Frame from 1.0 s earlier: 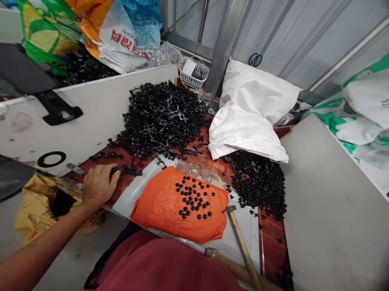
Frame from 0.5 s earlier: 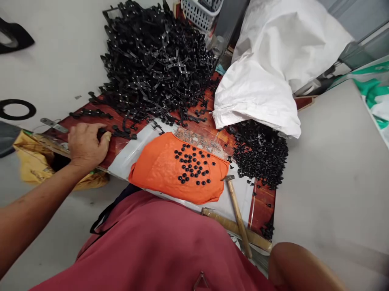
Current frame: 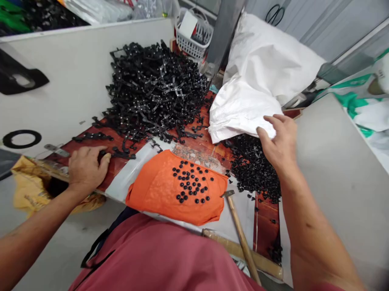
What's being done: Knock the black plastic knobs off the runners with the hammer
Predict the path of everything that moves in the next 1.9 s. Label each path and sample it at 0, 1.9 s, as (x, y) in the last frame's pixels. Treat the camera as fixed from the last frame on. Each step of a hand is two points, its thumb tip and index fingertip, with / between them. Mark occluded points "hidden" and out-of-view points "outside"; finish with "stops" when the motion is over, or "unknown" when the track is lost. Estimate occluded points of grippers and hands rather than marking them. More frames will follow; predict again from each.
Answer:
white woven sack: (260, 82) (272, 114)
right hand: (263, 132)/(265, 120) (278, 148)/(273, 153)

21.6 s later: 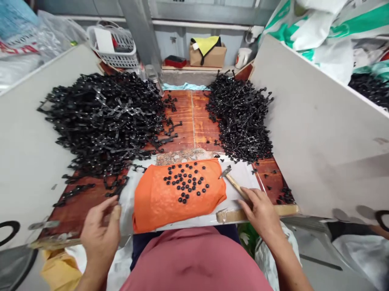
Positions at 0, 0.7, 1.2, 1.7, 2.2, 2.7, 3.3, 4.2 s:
wooden-handled hammer: (239, 189) (239, 189) (239, 189) (239, 189) (244, 185) (233, 190) (223, 193) (194, 185)
black plastic runner with knobs: hidden hidden (250, 139) (180, 185) (155, 189) (160, 186) stops
left hand: (118, 210)/(114, 202) (161, 202)/(162, 198) (162, 194)/(163, 185) (178, 187)/(181, 192) (153, 190)/(149, 202) (159, 186)/(159, 196) stops
right hand: (243, 202)/(244, 192) (250, 128)/(244, 124) (259, 137)/(254, 130) (216, 189)/(213, 172) (248, 197)/(251, 194) (235, 204)/(234, 202) (226, 203)/(221, 192) (198, 192)/(189, 177)

